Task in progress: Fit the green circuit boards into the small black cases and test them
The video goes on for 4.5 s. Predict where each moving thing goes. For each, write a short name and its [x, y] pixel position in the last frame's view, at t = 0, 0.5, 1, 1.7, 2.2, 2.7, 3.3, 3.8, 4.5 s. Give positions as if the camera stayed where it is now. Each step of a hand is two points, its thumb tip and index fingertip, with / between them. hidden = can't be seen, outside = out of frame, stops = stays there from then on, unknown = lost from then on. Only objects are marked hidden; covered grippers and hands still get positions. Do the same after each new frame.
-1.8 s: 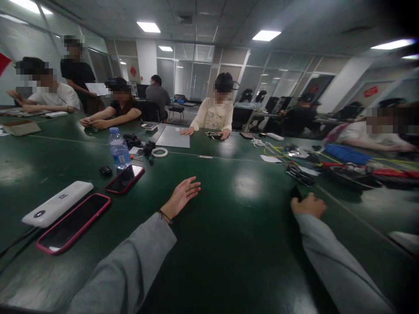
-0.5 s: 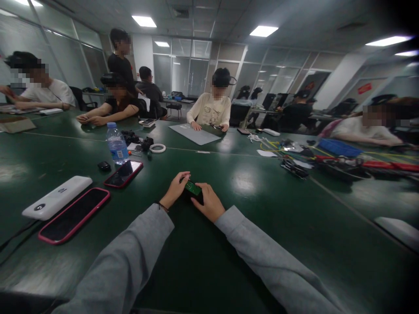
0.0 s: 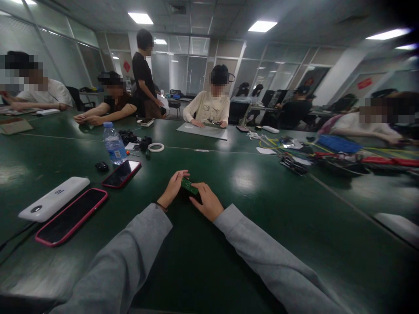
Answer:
green circuit board: [189, 187] [189, 185] [190, 185] [190, 185] [190, 185] [192, 185] [192, 185] [196, 180] hidden
small black case: [189, 190] [189, 189] [190, 188] [190, 189] [190, 189] [192, 189] [193, 188] [197, 184] [190, 181]
left hand: [183, 171]/[188, 171] [180, 172]/[184, 170] [183, 173]/[185, 170] [186, 174]/[187, 171] [186, 174]/[188, 172] [186, 175]/[188, 172] [186, 175]/[188, 172] [185, 173]/[186, 171] [186, 173]/[196, 177]
right hand: [192, 198]/[191, 186] [194, 196]/[192, 185] [194, 196]/[192, 185] [194, 196]/[192, 184] [194, 196]/[192, 184] [195, 196]/[195, 181] [194, 196]/[198, 181] [199, 190]/[204, 179] [203, 193]/[189, 182]

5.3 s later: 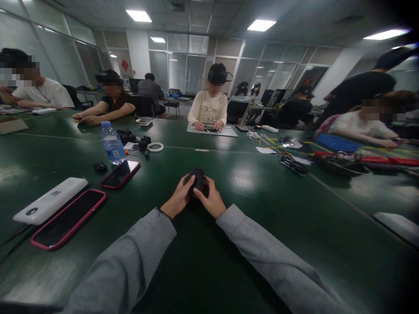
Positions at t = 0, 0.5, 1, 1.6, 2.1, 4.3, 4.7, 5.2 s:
green circuit board: hidden [190, 182] [187, 182] [186, 183] [186, 183] [180, 179] stops
small black case: [198, 181] [199, 181] [203, 180] [202, 180] [205, 181] [316, 193] [309, 192] [309, 192]
left hand: [194, 177]/[193, 174] [187, 173]/[194, 175] [180, 172]/[193, 174] [179, 172]/[192, 174] [179, 173]/[192, 174] [174, 168]/[186, 169] stops
right hand: [197, 190]/[204, 176] [201, 187]/[209, 172] [211, 180]/[212, 169] [210, 180]/[212, 170] [200, 188]/[209, 175] [277, 180]/[293, 172] [186, 198]/[184, 181] [185, 191]/[186, 173]

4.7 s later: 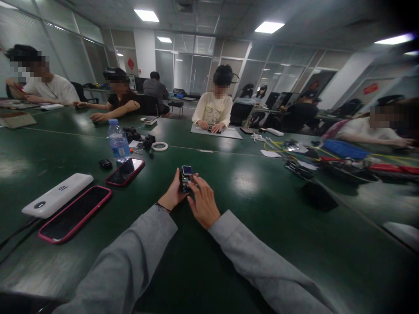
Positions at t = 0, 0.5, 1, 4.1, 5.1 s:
green circuit board: [187, 180] [187, 178] [199, 178] hidden [201, 186]
small black case: [319, 196] [319, 196] [319, 196] hidden [202, 190]
left hand: [180, 169]/[195, 173] [180, 168]/[194, 171] [186, 169]/[199, 169] [186, 169]/[195, 169] [198, 181]/[198, 171]
right hand: [191, 198]/[189, 181] [190, 191]/[192, 174] [197, 186]/[205, 172] unknown

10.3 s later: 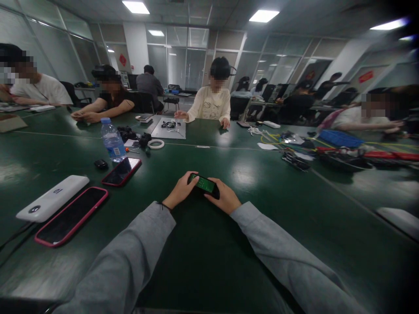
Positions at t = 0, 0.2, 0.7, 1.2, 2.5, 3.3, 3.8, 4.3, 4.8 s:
green circuit board: [205, 184] [205, 184] [206, 184] [205, 182] [199, 183] [202, 177] [203, 177] [204, 178] [205, 172]
small black case: [204, 186] [204, 185] [205, 186] [204, 184] [198, 186] [202, 178] [204, 174] [206, 176] [211, 170]
left hand: [198, 177]/[199, 173] [198, 177]/[199, 173] [198, 177]/[199, 173] [199, 178]/[199, 173] [194, 185]/[190, 177] [199, 178]/[198, 168] [199, 174]/[196, 163] [195, 170]/[193, 170] [196, 165]/[196, 165]
right hand: [207, 195]/[208, 179] [207, 196]/[208, 179] [207, 195]/[209, 179] [208, 194]/[209, 178] [225, 183]/[224, 181] [217, 172]/[211, 173] [211, 179]/[212, 171] [209, 184]/[209, 171] [214, 178]/[218, 167]

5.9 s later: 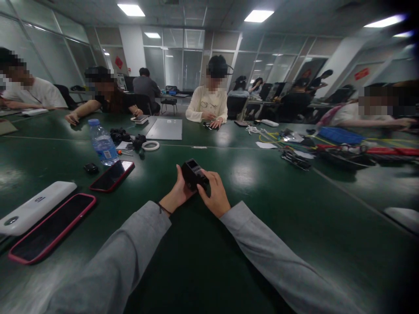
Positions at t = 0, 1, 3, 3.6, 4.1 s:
green circuit board: [194, 172] [192, 179] [186, 176] [186, 176] [191, 175]
small black case: [194, 174] [206, 170] [316, 180] [321, 186] [321, 186]
right hand: [201, 186]/[202, 170] [207, 179]/[211, 165] [304, 173]/[335, 169] [186, 192]/[182, 175] [191, 187]/[195, 169]

